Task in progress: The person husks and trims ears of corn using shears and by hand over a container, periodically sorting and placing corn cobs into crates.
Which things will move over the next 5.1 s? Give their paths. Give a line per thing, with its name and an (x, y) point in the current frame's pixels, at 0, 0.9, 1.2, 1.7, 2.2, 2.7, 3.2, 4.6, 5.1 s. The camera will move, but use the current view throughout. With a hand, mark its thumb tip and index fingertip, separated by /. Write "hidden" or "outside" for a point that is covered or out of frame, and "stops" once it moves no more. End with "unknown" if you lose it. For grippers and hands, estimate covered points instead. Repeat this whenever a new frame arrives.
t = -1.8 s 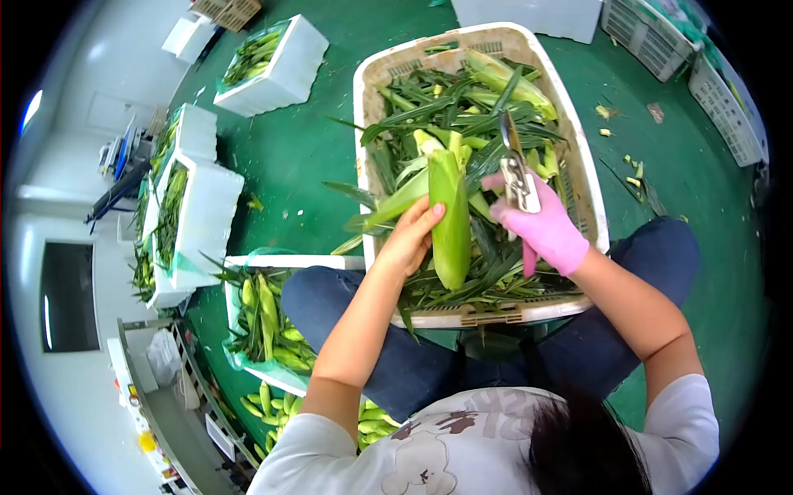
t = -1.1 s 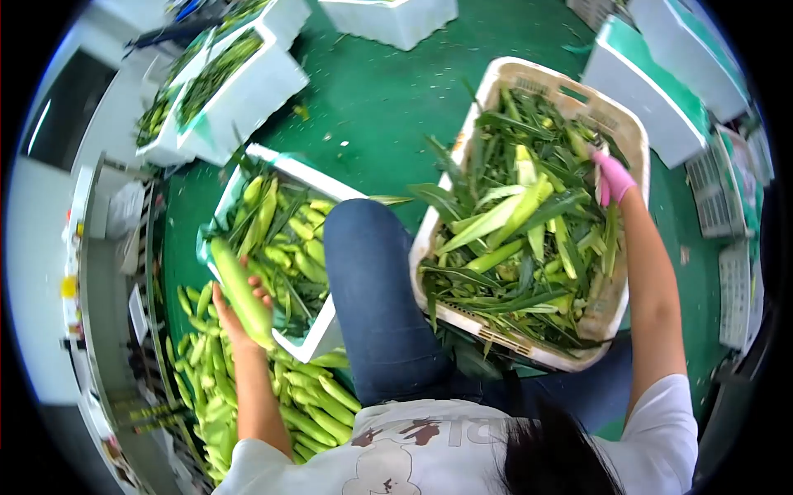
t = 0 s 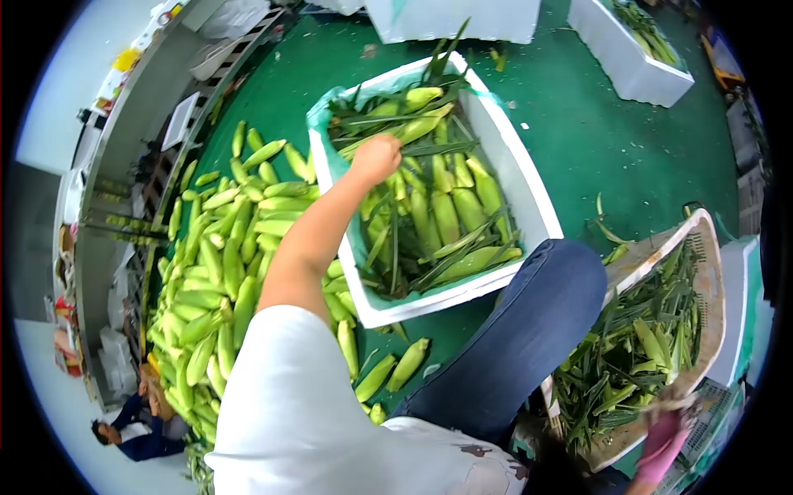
pruning shears with pink handle: (669, 403) (626, 421) (682, 401) (668, 415) (670, 432) (658, 419) (607, 431) (662, 420) (660, 423)
green ear of corn: (406, 131) (473, 154) (719, 286) (683, 387) (668, 385) (700, 325) (712, 266) (680, 384) (658, 394)
left hand: (396, 154)/(395, 149) (475, 169)/(462, 155) (695, 311)/(718, 251) (659, 392)/(691, 373) (663, 398)/(659, 379) (690, 351)/(693, 322) (722, 236)/(728, 250) (682, 392)/(668, 384) (651, 408)/(663, 383)
right hand: (685, 427)/(683, 395) (618, 440)/(630, 408) (669, 415)/(687, 383) (656, 424)/(677, 404) (658, 446)/(658, 429) (660, 424)/(657, 410) (621, 423)/(611, 423) (651, 430)/(664, 404) (647, 436)/(662, 408)

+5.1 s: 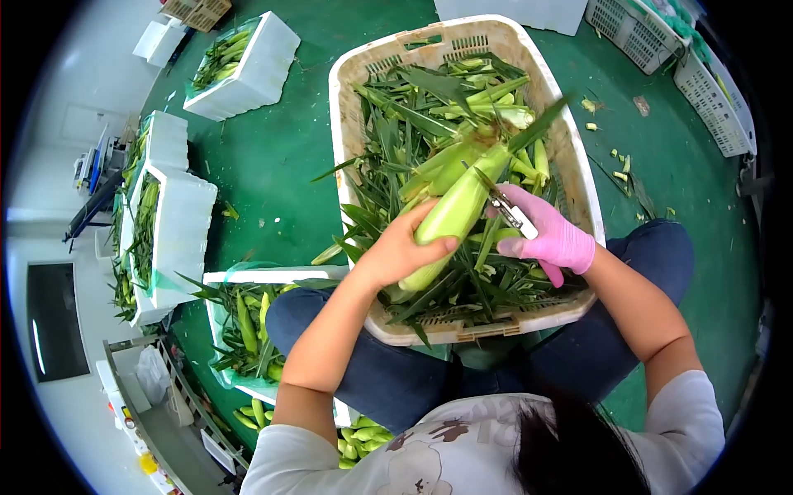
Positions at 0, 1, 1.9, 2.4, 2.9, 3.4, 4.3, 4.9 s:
pruning shears with pink handle: (508, 210) (538, 186) (532, 230) (477, 361) (461, 276) (502, 283) (509, 192) (509, 194)
green ear of corn: (451, 219) (462, 216) (442, 250) (465, 296) hidden hidden hidden hidden
green ear of corn: hidden hidden (265, 318) (265, 318) (265, 318) (265, 318) (373, 132) (457, 181)
left hand: (457, 243)/(449, 201) (493, 263)/(477, 197) (421, 239)/(405, 220) (432, 300)/(476, 285) (295, 490)/(301, 482) (251, 327)/(240, 321) (377, 194)/(346, 151) (450, 232)/(429, 190)
right hand: (502, 251)/(490, 200) (511, 223)/(494, 196) (505, 263)/(498, 225) (472, 372)/(455, 351) (459, 303)/(449, 271) (515, 276)/(494, 268) (489, 237)/(499, 164) (506, 218)/(510, 193)

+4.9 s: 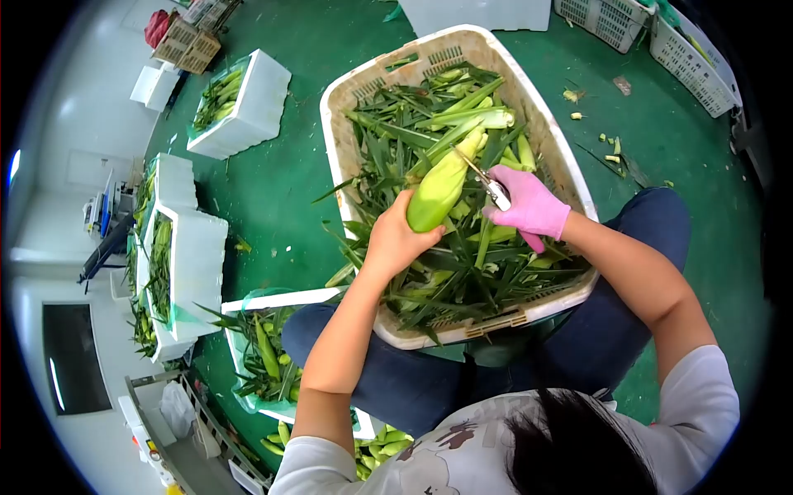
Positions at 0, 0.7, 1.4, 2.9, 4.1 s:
pruning shears with pink handle: (492, 187) (485, 188) (523, 147) (494, 211) (513, 173)
green ear of corn: (442, 183) (409, 192) (405, 217) (439, 250) (457, 218)
left hand: (442, 230)/(418, 196) (409, 221)/(409, 196) (353, 186)/(405, 180) (436, 253)/(467, 245) (467, 242)/(437, 184)
right hand: (492, 209)/(493, 187) (483, 231)/(475, 205) (509, 191)/(508, 154) (492, 248)/(485, 241) (487, 211)/(475, 194)

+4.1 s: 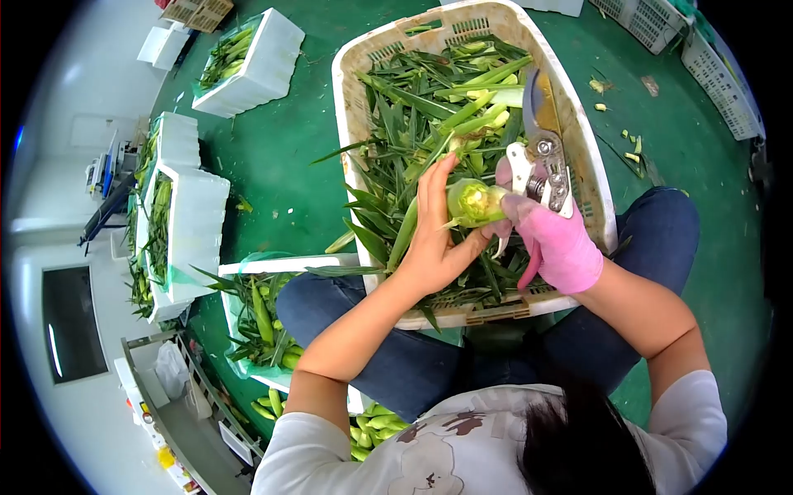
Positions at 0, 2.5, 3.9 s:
pruning shears with pink handle: (543, 163) (524, 303) (526, 294)
green ear of corn: (473, 203) (249, 482) hidden
left hand: (481, 229)/(455, 163) (238, 444)/(235, 437) (352, 328)/(344, 314)
right hand: (510, 202)/(497, 179) (525, 307)/(514, 291) (524, 306)/(513, 285)

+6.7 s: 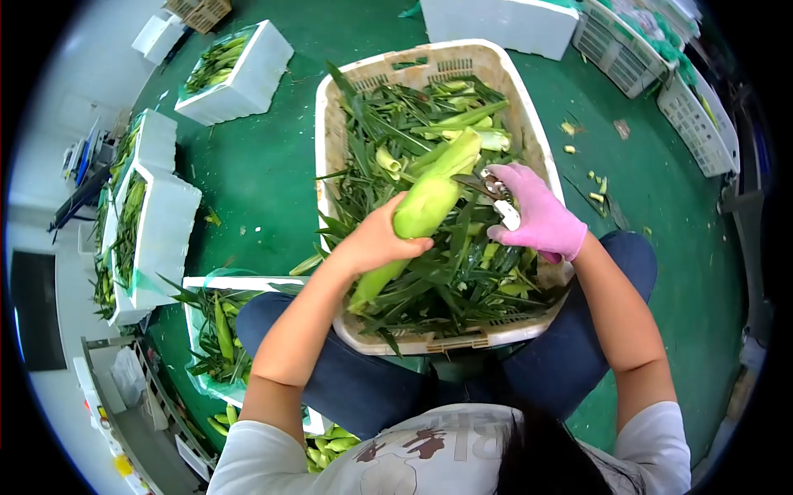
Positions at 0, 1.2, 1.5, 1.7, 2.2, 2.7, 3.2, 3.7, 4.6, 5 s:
pruning shears with pink handle: (501, 202) (512, 152) (531, 117) (530, 123) (459, 215) (469, 213) (479, 234) (499, 198) (536, 197) (533, 156)
green ear of corn: (419, 215) (437, 206) (427, 221) (447, 217) (410, 199) (410, 194) (406, 252) (421, 246) (445, 239) (224, 361)
left hand: (431, 247)/(422, 202) (433, 251)/(417, 190) (424, 238)/(434, 220) (430, 267)/(431, 222) (382, 203)/(381, 174) (423, 208)/(406, 182) (396, 219)/(447, 259) (425, 250)/(448, 236) (468, 279)/(472, 216) (209, 371)/(233, 348)
right hand: (495, 231)/(493, 169) (500, 176)/(490, 159) (520, 134)/(537, 114) (516, 137)/(534, 115) (440, 250)/(429, 217) (453, 247)/(462, 192) (473, 265)/(456, 236) (485, 230)/(473, 215) (525, 227)/(494, 220) (552, 140)/(523, 129)

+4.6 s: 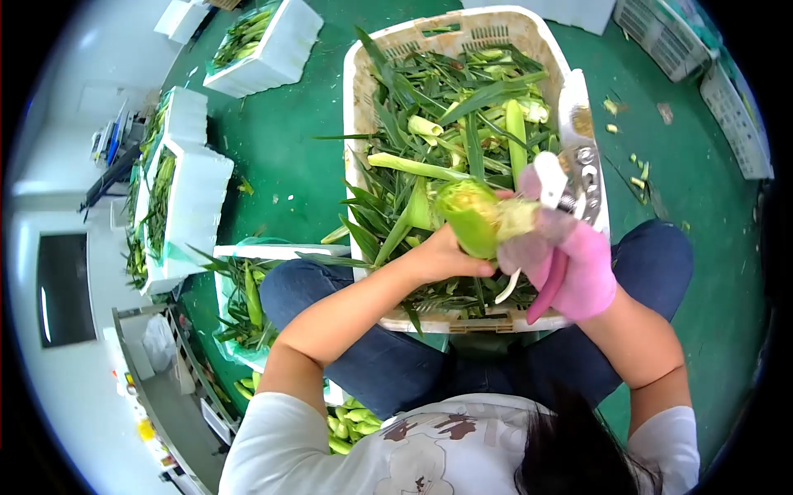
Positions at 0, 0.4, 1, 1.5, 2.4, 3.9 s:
pruning shears with pink handle: (572, 179) (573, 132) (494, 189) (528, 157) (523, 179) (511, 210)
green ear of corn: (471, 218) (242, 333) hidden hidden hidden hidden
green ear of corn: hidden hidden hidden (281, 338) (437, 179) (440, 220)
left hand: (493, 264)/(504, 193) (226, 342)/(252, 321) (275, 402)/(265, 394) (286, 346)/(274, 335) (454, 191)/(430, 140) (414, 195)/(466, 214)
right hand: (558, 214)/(525, 201) (593, 115)/(561, 101) (501, 182)/(487, 168) (532, 159)/(516, 150) (507, 213)/(522, 151) (499, 250)/(489, 208)

